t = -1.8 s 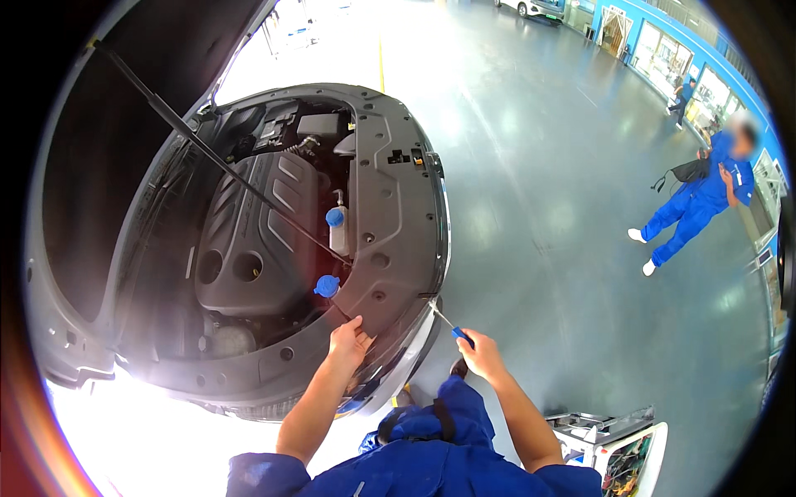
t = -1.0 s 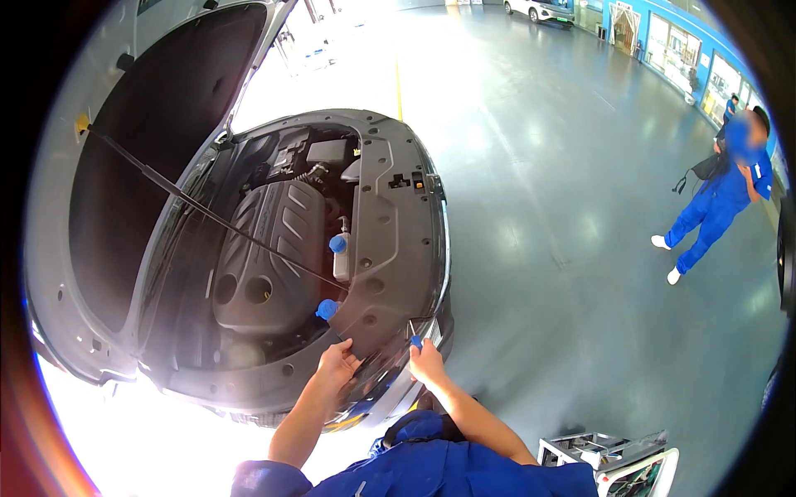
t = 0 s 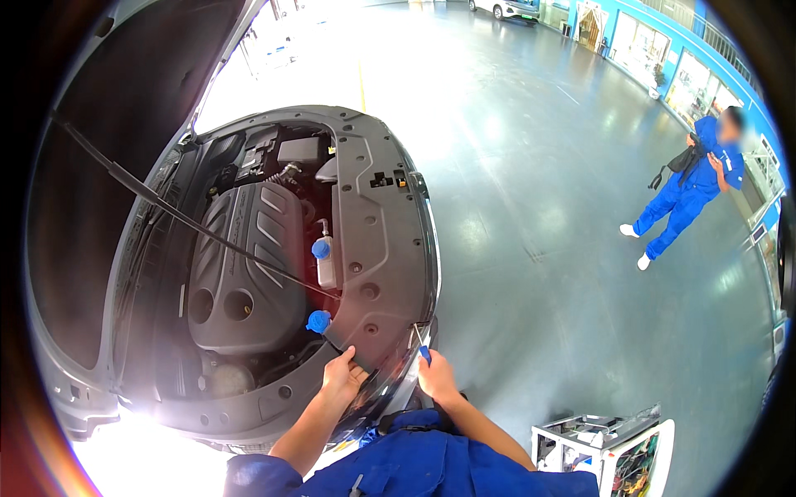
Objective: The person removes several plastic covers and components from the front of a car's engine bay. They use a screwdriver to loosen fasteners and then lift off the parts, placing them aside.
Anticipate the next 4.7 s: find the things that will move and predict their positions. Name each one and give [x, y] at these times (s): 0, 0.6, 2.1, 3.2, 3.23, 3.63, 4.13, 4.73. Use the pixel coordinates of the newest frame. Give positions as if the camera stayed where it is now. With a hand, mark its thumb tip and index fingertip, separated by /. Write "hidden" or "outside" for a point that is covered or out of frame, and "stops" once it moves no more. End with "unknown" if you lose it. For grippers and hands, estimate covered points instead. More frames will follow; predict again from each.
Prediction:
long black plastic radiator cover: [368, 201] [368, 201] [368, 201] [362, 193] [363, 190] [382, 115] [344, 83] [234, 187]
blue-handled clip pry tool: [423, 348] [423, 344] [528, 322] [462, 172] [457, 169] [434, 138] [449, 132] [445, 133]
left hand: [351, 347]/[358, 347] [351, 345]/[360, 345] [423, 308]/[402, 301] [332, 199]/[329, 222] [331, 195]/[329, 218] [365, 110]/[362, 119] [338, 71]/[330, 77] [214, 183]/[210, 197]
right hand: [421, 356]/[424, 356] [421, 351]/[422, 356] [525, 329]/[531, 337] [458, 176]/[461, 183] [454, 173]/[456, 180] [427, 135]/[430, 141] [432, 132]/[436, 136] [441, 137]/[446, 141]

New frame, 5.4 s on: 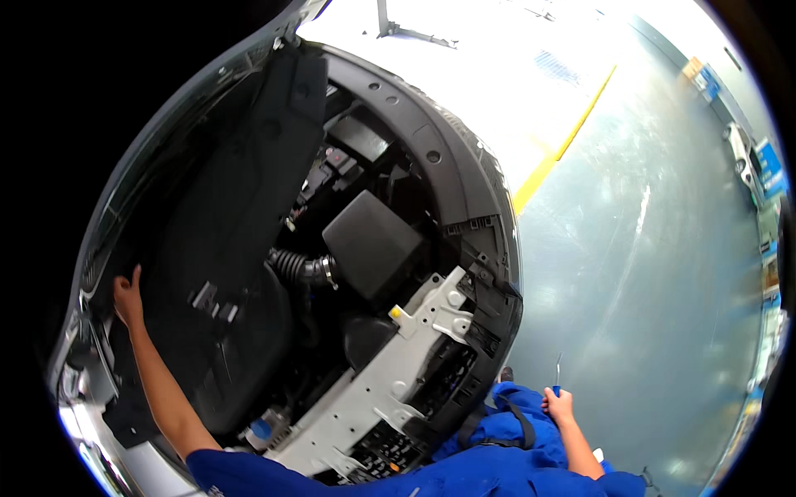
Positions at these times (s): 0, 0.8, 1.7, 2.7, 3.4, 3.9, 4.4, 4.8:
long black plastic radiator cover: [211, 255] [225, 248] [207, 284] stops
blue-handled clip pry tool: [557, 385] [562, 393] [521, 285] [503, 370] outside outside outside outside
left hand: [137, 264]/[131, 285] [234, 291]/[213, 277] [443, 330]/[437, 321] [484, 426]/[483, 420] outside outside outside outside
right hand: [546, 388]/[546, 396] [549, 392]/[549, 402] [541, 298]/[543, 285] [520, 372]/[518, 373] outside outside outside outside

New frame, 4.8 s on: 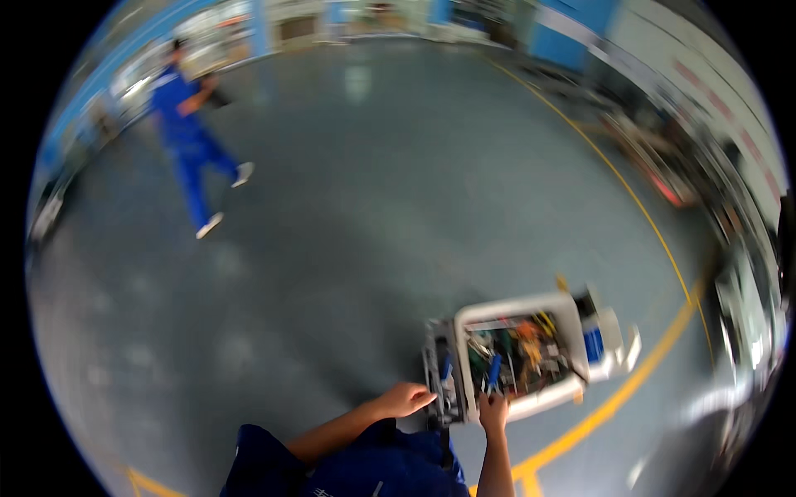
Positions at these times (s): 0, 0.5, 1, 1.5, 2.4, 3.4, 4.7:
blue-handled clip pry tool: [494, 376] [466, 371] hidden hidden hidden hidden hidden
green-handled screwdriver: hidden hidden [411, 436] outside hidden hidden hidden
left hand: [433, 400]/[419, 404] [419, 465]/[415, 466] outside outside outside stops
right hand: [481, 395]/[483, 404] [501, 367]/[507, 365] [358, 425]/[356, 415] outside unknown

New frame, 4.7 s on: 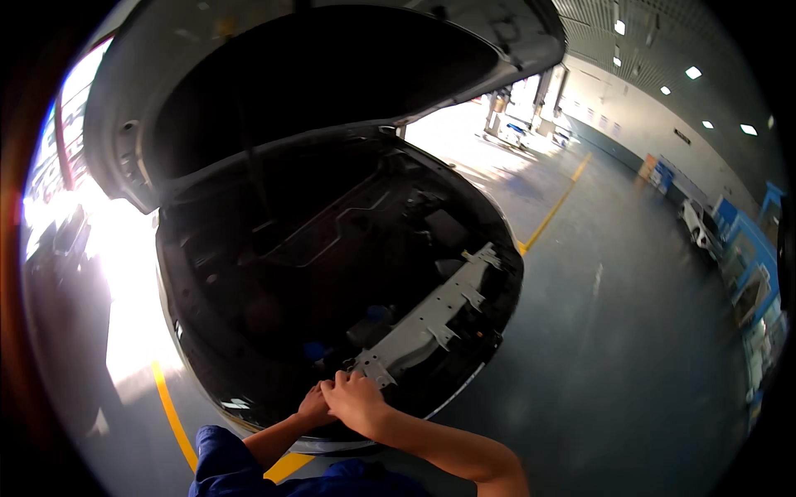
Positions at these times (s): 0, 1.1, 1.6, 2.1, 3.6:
green-handled screwdriver: hidden [522, 295] [539, 244] [535, 239] [517, 219]
left hand: [348, 405]/[346, 391] [338, 413]/[338, 404] [380, 408]/[373, 408] [493, 349]/[491, 345] [507, 250]/[500, 245]
right hand: [330, 398]/[334, 387] [531, 299]/[532, 295] [546, 245]/[546, 242] [540, 239]/[540, 236] [522, 218]/[520, 213]

